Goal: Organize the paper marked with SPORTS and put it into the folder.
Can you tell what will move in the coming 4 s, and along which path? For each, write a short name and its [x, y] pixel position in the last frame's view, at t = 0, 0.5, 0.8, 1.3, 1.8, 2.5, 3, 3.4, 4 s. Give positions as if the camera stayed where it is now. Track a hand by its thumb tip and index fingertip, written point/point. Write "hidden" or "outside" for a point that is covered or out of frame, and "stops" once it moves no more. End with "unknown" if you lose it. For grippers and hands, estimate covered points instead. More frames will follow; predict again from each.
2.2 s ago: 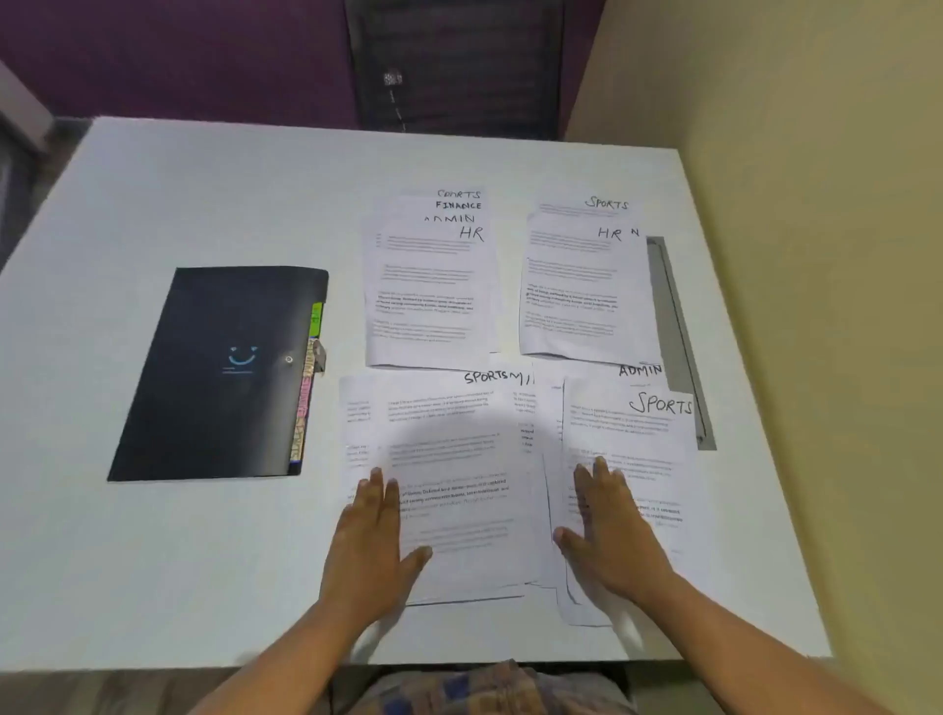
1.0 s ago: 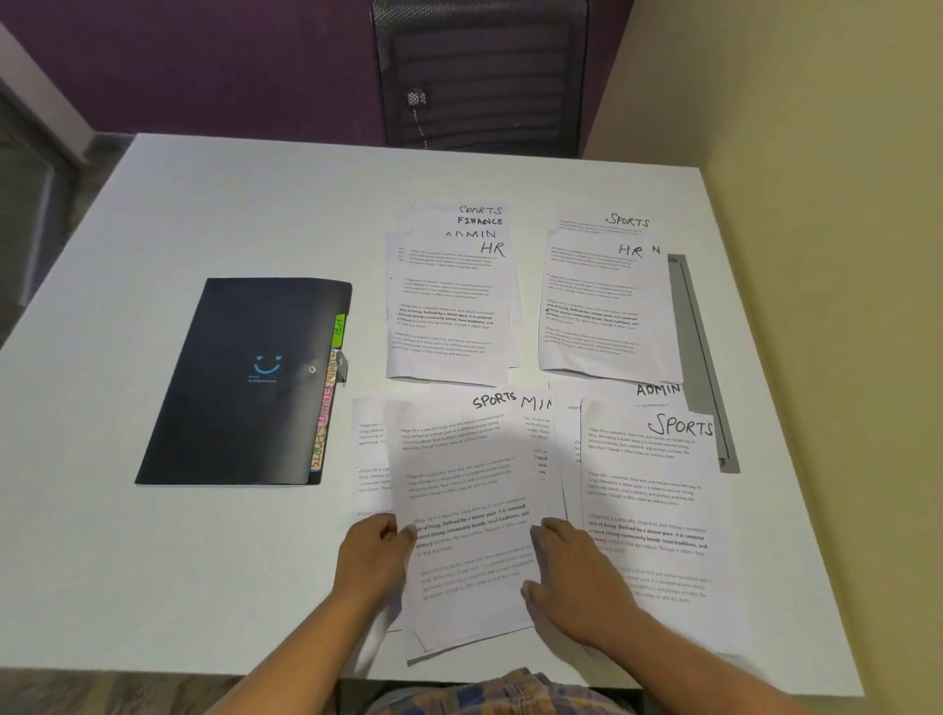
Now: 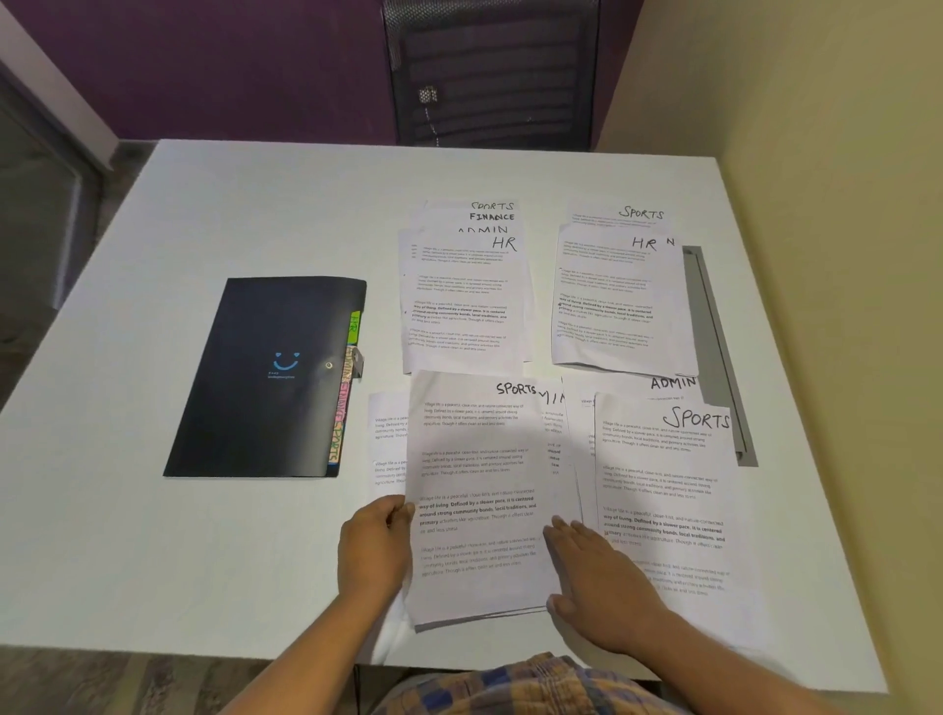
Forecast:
white sheet marked SPORTS in bold: [477, 494] [447, 452] [500, 445] [558, 456] [553, 461] [532, 448] [527, 447] [511, 440] [609, 327]
white sheet marked SPORTS: [675, 513] [675, 513] [662, 515] [683, 523] [681, 522] [683, 502] [747, 496] [655, 475] [589, 489]
left hand: [408, 503]/[421, 524] [363, 468]/[365, 460] [403, 454]/[415, 451] [461, 455]/[473, 451] [459, 461]/[469, 457] [443, 451]/[452, 447] [438, 457]/[451, 456] [458, 454]/[471, 452] [494, 463]/[505, 468]
right hand: [544, 586]/[544, 512] [558, 558]/[557, 505] [712, 536]/[727, 526] [733, 565]/[754, 569] [748, 567]/[746, 576] [751, 556]/[737, 563] [834, 564]/[829, 551] [733, 534]/[718, 525] [645, 517]/[633, 503]

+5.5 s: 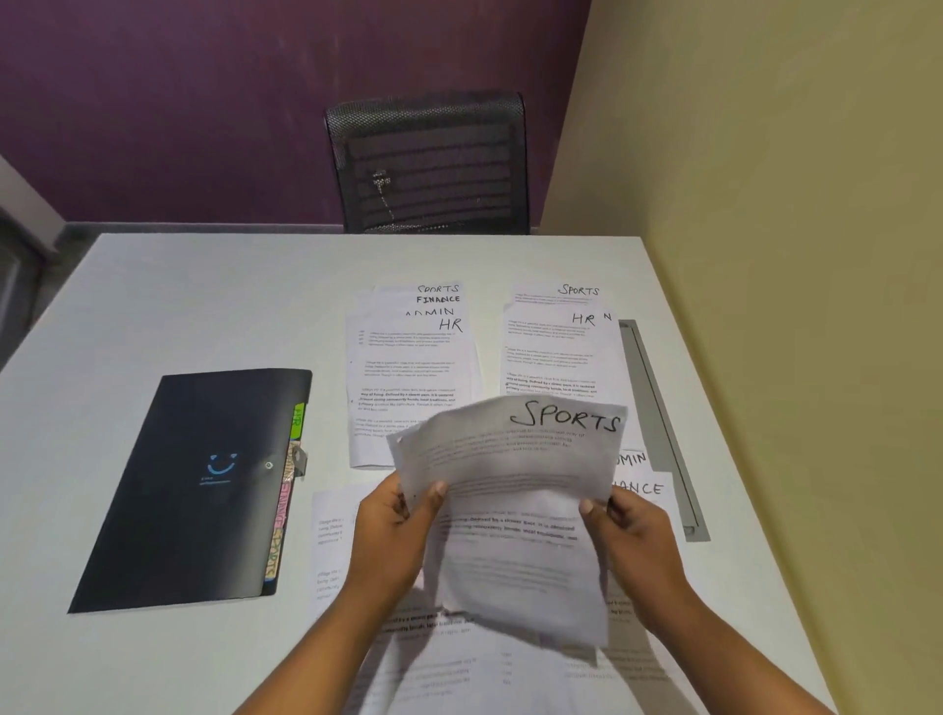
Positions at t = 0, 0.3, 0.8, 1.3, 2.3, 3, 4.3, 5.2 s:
white sheet marked SPORTS: [516, 509] [513, 468] [484, 382] [450, 399] [456, 404] [458, 405] [448, 368] [465, 395]
white sheet marked SPORTS: [558, 293] [558, 293] [558, 293] [558, 293] [558, 293] [558, 293] [561, 296] [666, 366]
white sheets marked HR and ADMIN: [563, 366] [563, 366] [581, 369] [561, 375] [566, 370] [550, 352] [541, 342] [557, 334]
left hand: [440, 483]/[447, 474] [444, 483]/[460, 481] [423, 406]/[433, 403] [408, 420]/[415, 420] [410, 430]/[414, 425] [411, 430]/[414, 424] [405, 384]/[409, 383] [412, 421]/[420, 416]
right hand: [586, 503]/[571, 496] [574, 449]/[564, 461] [580, 409]/[620, 415] [591, 420]/[603, 422] [596, 387]/[615, 392] [599, 347]/[590, 362] [611, 399]/[615, 389] [698, 410]/[699, 402]

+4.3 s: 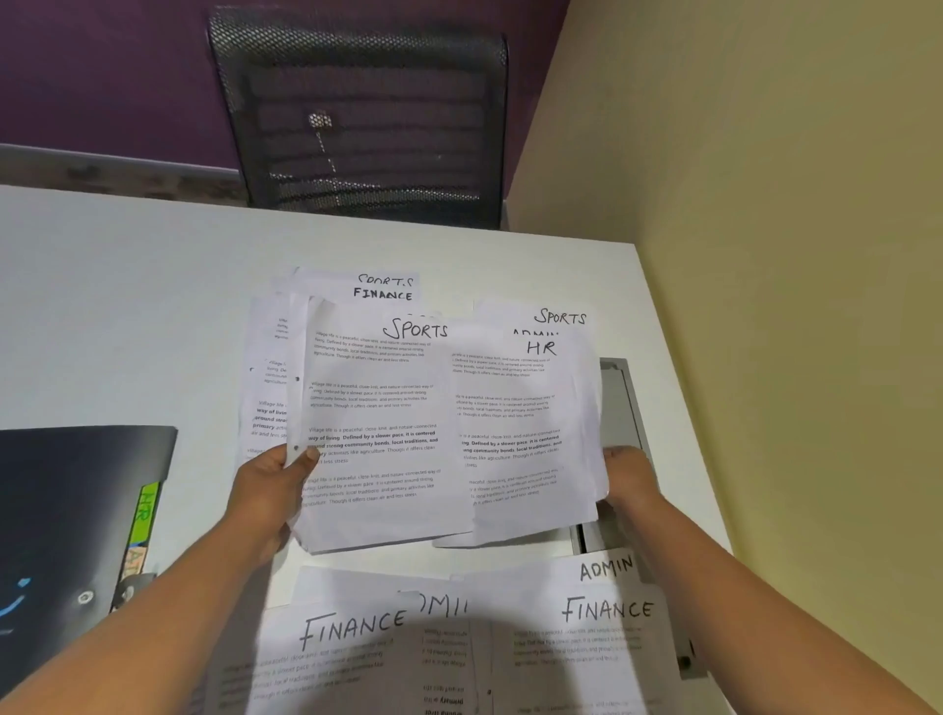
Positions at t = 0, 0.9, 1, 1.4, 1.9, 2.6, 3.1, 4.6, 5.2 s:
white sheet marked SPORTS in bold: hidden [409, 331] [366, 334] [251, 567] [369, 489] [661, 625] hidden hidden hidden
white sheet marked SPORTS: [383, 425] [400, 510] [400, 538] [363, 673] [397, 519] hidden hidden hidden hidden
white sheet marked SPORTS: [538, 317] [724, 503] [665, 570] outside outside outside outside [484, 468] [484, 468]
white sheet marked SPORTS: [365, 279] [365, 279] [365, 279] [365, 279] [365, 279] [365, 279] [365, 279] [365, 279] [388, 289]
white sheets marked HR and ADMIN: [519, 431] [582, 417] stops
white sheets marked HR, ADMIN and FINANCE: [271, 383] [271, 383] [271, 383] [271, 383] [271, 383] [271, 383] [271, 383] [271, 383] [348, 446]
left hand: [318, 451]/[327, 446] [314, 559]/[328, 547] [325, 601]/[339, 585] outside outside outside [382, 705]/[402, 680] [306, 468]/[251, 466] [286, 453]/[287, 428]
right hand: [598, 477]/[607, 474] [760, 598]/[758, 576] [707, 666]/[703, 645] outside outside outside [527, 690]/[564, 652] [540, 491]/[536, 501] [538, 493]/[532, 490]

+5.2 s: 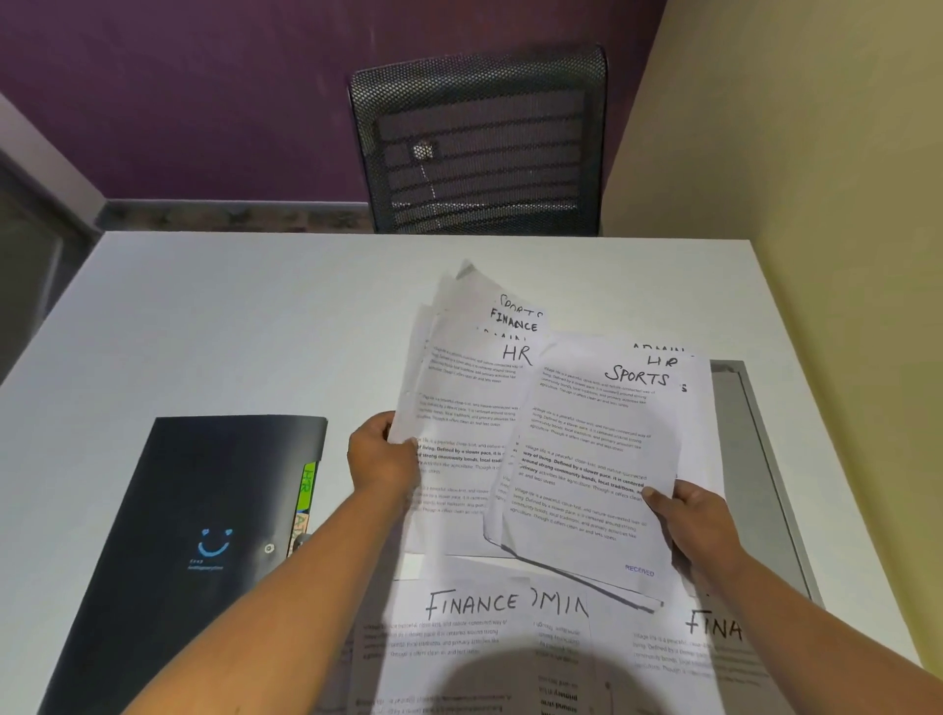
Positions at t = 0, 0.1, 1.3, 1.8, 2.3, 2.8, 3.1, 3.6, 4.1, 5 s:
white sheet marked SPORTS in bold: hidden hidden hidden hidden hidden hidden hidden hidden [547, 522] [593, 602]
white sheet marked SPORTS: [592, 464] [592, 463] [591, 462] [589, 463] [593, 460] [598, 472] [666, 548] [724, 673] [561, 593] [609, 705]
white sheet marked SPORTS: [494, 298] [483, 298] [467, 312] [372, 310] [318, 348] [404, 402] [517, 592] outside outside outside
white sheets marked HR, ADMIN and FINANCE: [464, 439] [463, 438] [470, 437] [426, 442] stops
left hand: [413, 443]/[414, 421] [416, 438]/[412, 422] [437, 413]/[435, 439] [345, 354]/[334, 319] [269, 402]/[287, 420] [319, 505]/[349, 482] outside/[445, 705] outside outside outside
right hand: [649, 494]/[641, 491] [650, 493]/[642, 491] [642, 492]/[637, 485] [646, 492]/[640, 484] [650, 493]/[644, 490] [643, 517]/[638, 512] [659, 602]/[651, 610] outside outside outside

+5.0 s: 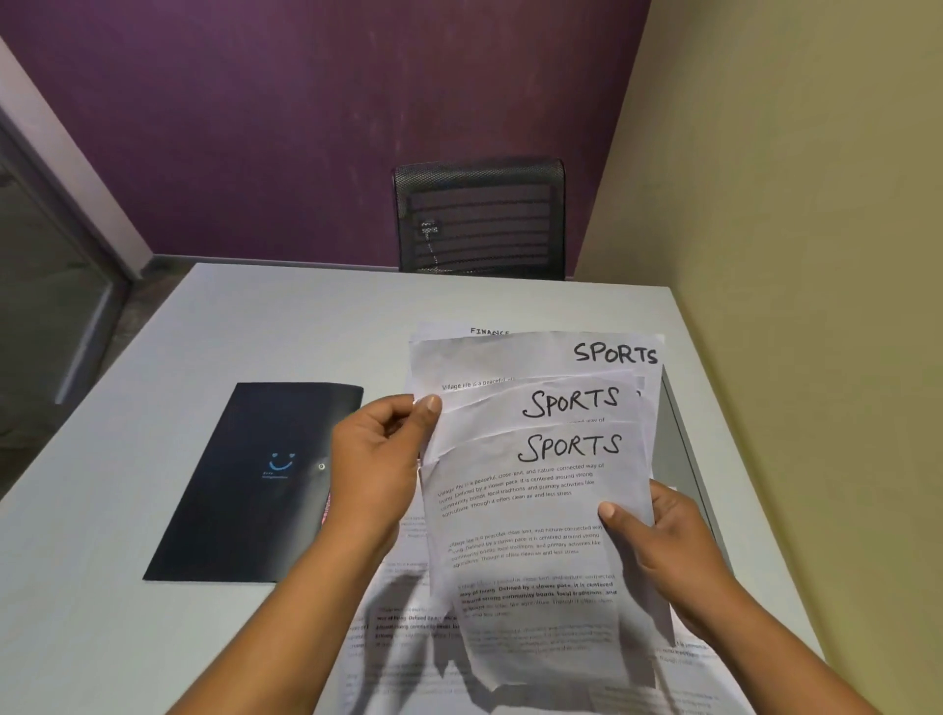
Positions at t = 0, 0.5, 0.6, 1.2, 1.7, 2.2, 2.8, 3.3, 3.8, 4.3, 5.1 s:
white sheet marked SPORTS in bold: [530, 357] [507, 342] [506, 344] [577, 277] hidden hidden hidden hidden hidden hidden hidden
white sheet marked SPORTS: hidden [478, 383] [478, 388] [558, 325] hidden hidden hidden hidden hidden hidden hidden
white sheet marked SPORTS: [538, 404] [522, 407] [526, 405] [579, 359] hidden hidden hidden hidden hidden hidden hidden
white sheet marked SPORTS: [542, 548] [530, 550] [547, 554] [556, 488] [542, 511] [548, 497] [544, 485] [538, 501] [490, 490] [474, 499] [501, 519]
left hand: [433, 395]/[434, 402] [391, 386]/[395, 378] [390, 381]/[401, 377] [480, 467]/[480, 452] [485, 485]/[490, 466] [485, 467]/[489, 463] [470, 525]/[459, 483] [447, 579]/[440, 533] [402, 617]/[403, 564] [327, 552]/[327, 550] [331, 546]/[272, 488]
right hand: [601, 506]/[589, 486] [597, 506]/[582, 511] [604, 498]/[591, 498] [598, 485]/[602, 466] [570, 512]/[574, 488] [573, 497]/[582, 484] [590, 479]/[587, 466] [590, 504]/[584, 492] [550, 488]/[544, 477] [516, 503]/[516, 488] [543, 512]/[539, 508]

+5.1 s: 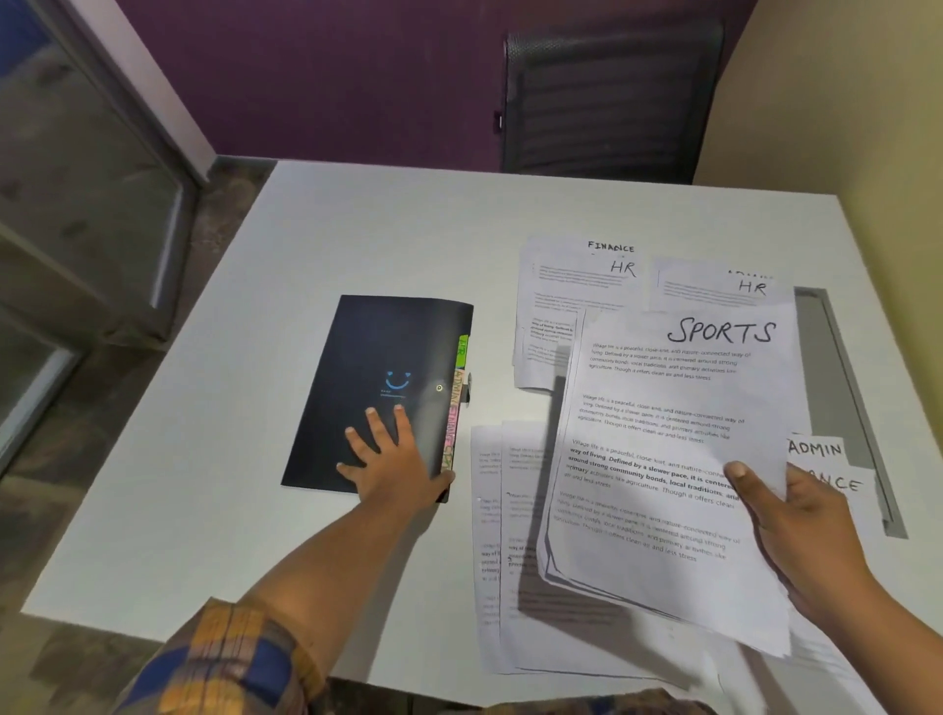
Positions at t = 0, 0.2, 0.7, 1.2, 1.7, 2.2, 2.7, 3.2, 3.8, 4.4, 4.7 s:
white sheet marked SPORTS: [673, 464] [677, 470] [678, 471] [656, 453] [667, 460] [670, 455] [632, 432] [534, 404] [537, 394] [507, 403] [465, 390]
black expanding folder with a smiley: [383, 392] [383, 392] [384, 394] [377, 371] [373, 352] [369, 401] [347, 401] [356, 423] [397, 410] [398, 409] [391, 401]
left hand: [458, 469]/[396, 408] [449, 462]/[399, 419] [419, 492]/[389, 419] [361, 467]/[430, 430] [389, 442]/[368, 404] [395, 493]/[399, 465] [342, 486]/[356, 453] [363, 509]/[377, 459] [428, 512]/[425, 446] [418, 493]/[423, 456] [412, 483]/[415, 438]
right hand: [733, 463]/[726, 458] [730, 470]/[724, 467] [733, 472]/[728, 466] [711, 449]/[704, 449] [725, 455]/[714, 452] [729, 446]/[722, 436] [697, 426]/[685, 416] [608, 375]/[592, 371] [620, 362]/[616, 386] [564, 355]/[557, 373] [546, 359]/[538, 382]

